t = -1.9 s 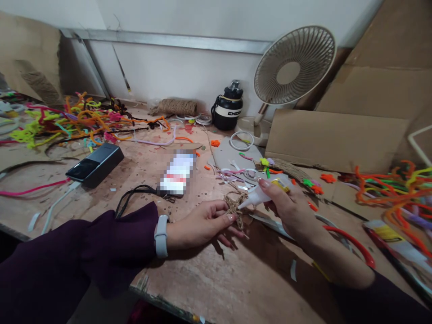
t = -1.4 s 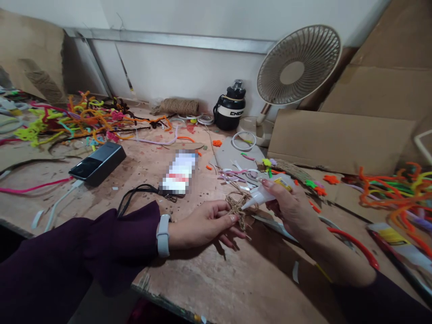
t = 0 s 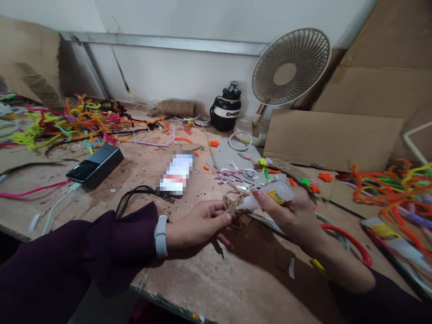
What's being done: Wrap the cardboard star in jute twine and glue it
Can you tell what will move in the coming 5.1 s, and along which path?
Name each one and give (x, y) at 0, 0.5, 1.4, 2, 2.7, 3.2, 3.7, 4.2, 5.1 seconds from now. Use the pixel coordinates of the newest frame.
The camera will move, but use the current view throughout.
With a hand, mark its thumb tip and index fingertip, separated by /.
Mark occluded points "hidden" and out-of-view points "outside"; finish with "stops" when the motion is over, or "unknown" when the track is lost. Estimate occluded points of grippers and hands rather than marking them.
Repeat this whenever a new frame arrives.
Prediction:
small glue bottle with yellow label: (269, 196) (268, 209) (278, 177) (311, 153) (319, 175) (320, 199) (316, 201) stops
left hand: (242, 216)/(239, 219) (244, 217)/(241, 221) (243, 216)/(236, 219) (246, 217)/(237, 216) (245, 219)/(234, 218) (246, 221)/(234, 219) (247, 219)/(238, 218) (245, 219)/(242, 218) (247, 224)/(241, 226)
right hand: (251, 191)/(263, 209) (249, 206)/(263, 220) (286, 161)/(282, 175) (311, 156)/(296, 150) (302, 179)/(315, 175) (302, 201)/(311, 195) (277, 208)/(283, 191) (247, 217)/(253, 203) (241, 217)/(245, 220)

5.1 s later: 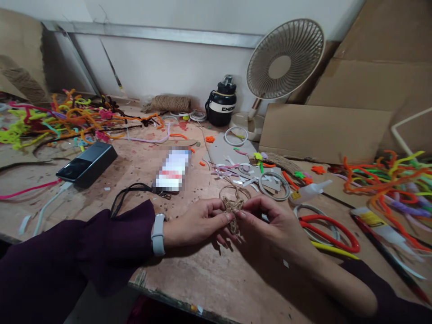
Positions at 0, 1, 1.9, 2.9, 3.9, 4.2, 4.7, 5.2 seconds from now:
jute-covered cardboard star: (233, 210) (233, 213) (235, 217) (235, 218) (237, 222) (237, 220) (231, 230) (241, 213)
left hand: (243, 217)/(238, 219) (244, 220)/(235, 225) (244, 219)/(237, 225) (242, 218)/(234, 221) (247, 219)/(233, 225) (243, 208)/(233, 226) (246, 215)/(228, 229) (240, 207)/(228, 221)
right hand: (237, 210)/(241, 213) (237, 217)/(242, 220) (243, 209)/(246, 223) (242, 210)/(243, 220) (247, 205)/(247, 229) (248, 207)/(244, 226) (239, 217)/(237, 233) (255, 204)/(246, 223)

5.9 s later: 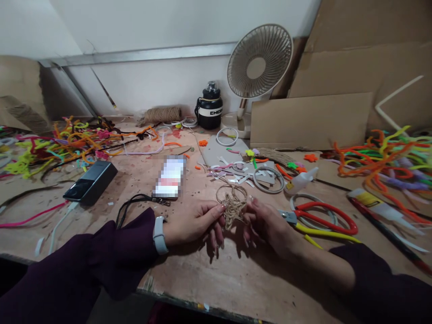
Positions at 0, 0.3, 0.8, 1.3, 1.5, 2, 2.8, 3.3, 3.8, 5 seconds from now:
jute-covered cardboard star: (233, 210) (236, 209) (231, 205) (229, 198) (229, 199) (228, 199) (232, 202) (228, 205) (228, 210) (231, 212)
left hand: (229, 205)/(223, 224) (215, 188)/(224, 220) (217, 186)/(222, 215) (220, 189)/(227, 204) (217, 187)/(228, 206) (222, 191)/(221, 206) (216, 191)/(215, 178) (228, 201)/(225, 206) (229, 204)/(225, 211) (230, 214)/(230, 217)
right hand: (245, 199)/(242, 224) (242, 199)/(242, 214) (240, 210)/(234, 205) (238, 202)/(241, 216) (237, 203)/(242, 218) (240, 209)/(235, 201) (241, 202)/(244, 218) (246, 202)/(239, 201) (245, 213)/(234, 205) (235, 202)/(245, 227)

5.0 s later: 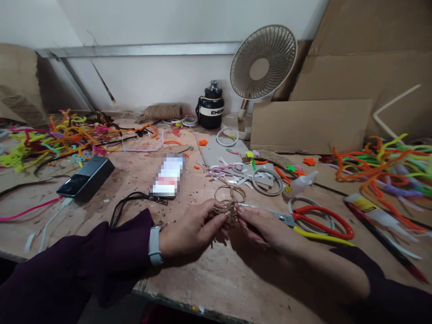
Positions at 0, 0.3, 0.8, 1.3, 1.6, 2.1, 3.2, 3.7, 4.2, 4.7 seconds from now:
jute-covered cardboard star: (229, 212) (229, 211) (228, 212) (235, 214) (233, 215) (229, 227) (226, 220) (228, 206) (230, 219) (230, 225)
left hand: (228, 215)/(227, 218) (231, 211)/(226, 216) (232, 209)/(226, 214) (227, 208)/(223, 224) (224, 206)/(228, 217) (227, 213)/(230, 219) (239, 221)/(229, 224) (233, 214)/(233, 218) (231, 207)/(229, 227) (232, 209)/(224, 228)
right hand: (234, 203)/(243, 229) (236, 201)/(244, 230) (233, 205)/(235, 223) (238, 202)/(245, 219) (239, 204)/(246, 220) (234, 214)/(241, 231) (236, 209)/(237, 229) (236, 213)/(234, 225) (237, 219)/(234, 232) (236, 225)/(233, 241)

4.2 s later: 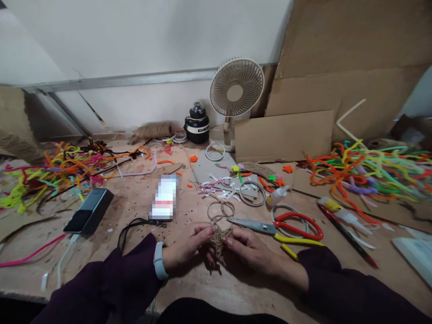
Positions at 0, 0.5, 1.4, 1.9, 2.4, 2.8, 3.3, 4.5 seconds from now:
jute-covered cardboard star: (219, 238) (219, 245) (219, 236) (210, 213) (205, 205) (207, 210) (204, 203) (215, 219)
jute crescent moon with flowers: (257, 169) (257, 169) (257, 169) (257, 169) (257, 169) (277, 160) (231, 237) (221, 246)
left hand: (218, 230)/(220, 244) (219, 232)/(215, 246) (219, 231)/(218, 243) (213, 210)/(209, 220) (204, 201)/(207, 211) (208, 207)/(208, 212) (209, 207)/(206, 209) (186, 207)/(174, 178)
right hand: (224, 240)/(224, 249) (223, 246)/(224, 257) (227, 239)/(222, 253) (276, 171)/(281, 167) unknown

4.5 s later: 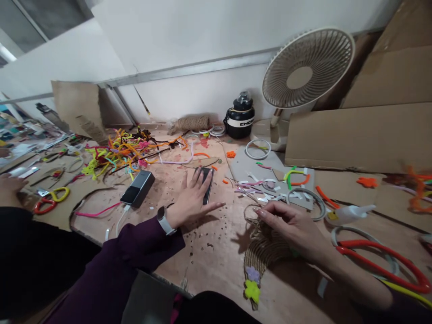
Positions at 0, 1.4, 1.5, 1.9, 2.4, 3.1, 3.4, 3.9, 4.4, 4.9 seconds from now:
jute-covered cardboard star: (260, 225) (275, 223) (275, 224) (274, 224) (275, 233) (263, 205) (263, 206) (261, 213) (271, 212) (270, 214)
left hand: (223, 204)/(212, 172) (283, 229)/(270, 240) (283, 230)/(270, 240) (274, 224)/(263, 235) (267, 229)/(261, 245) (266, 205)/(262, 223) (268, 209)/(262, 225) (275, 220)/(265, 232) (268, 219)/(266, 220) (260, 220)/(263, 213)
right hand: (257, 210)/(264, 223) (281, 196)/(294, 223) (279, 197)/(293, 223) (284, 196)/(287, 220) (287, 221)/(296, 234) (276, 209)/(268, 207) (275, 209)/(269, 212) (265, 202)/(256, 206) (273, 194)/(277, 206) (277, 194)/(276, 206)

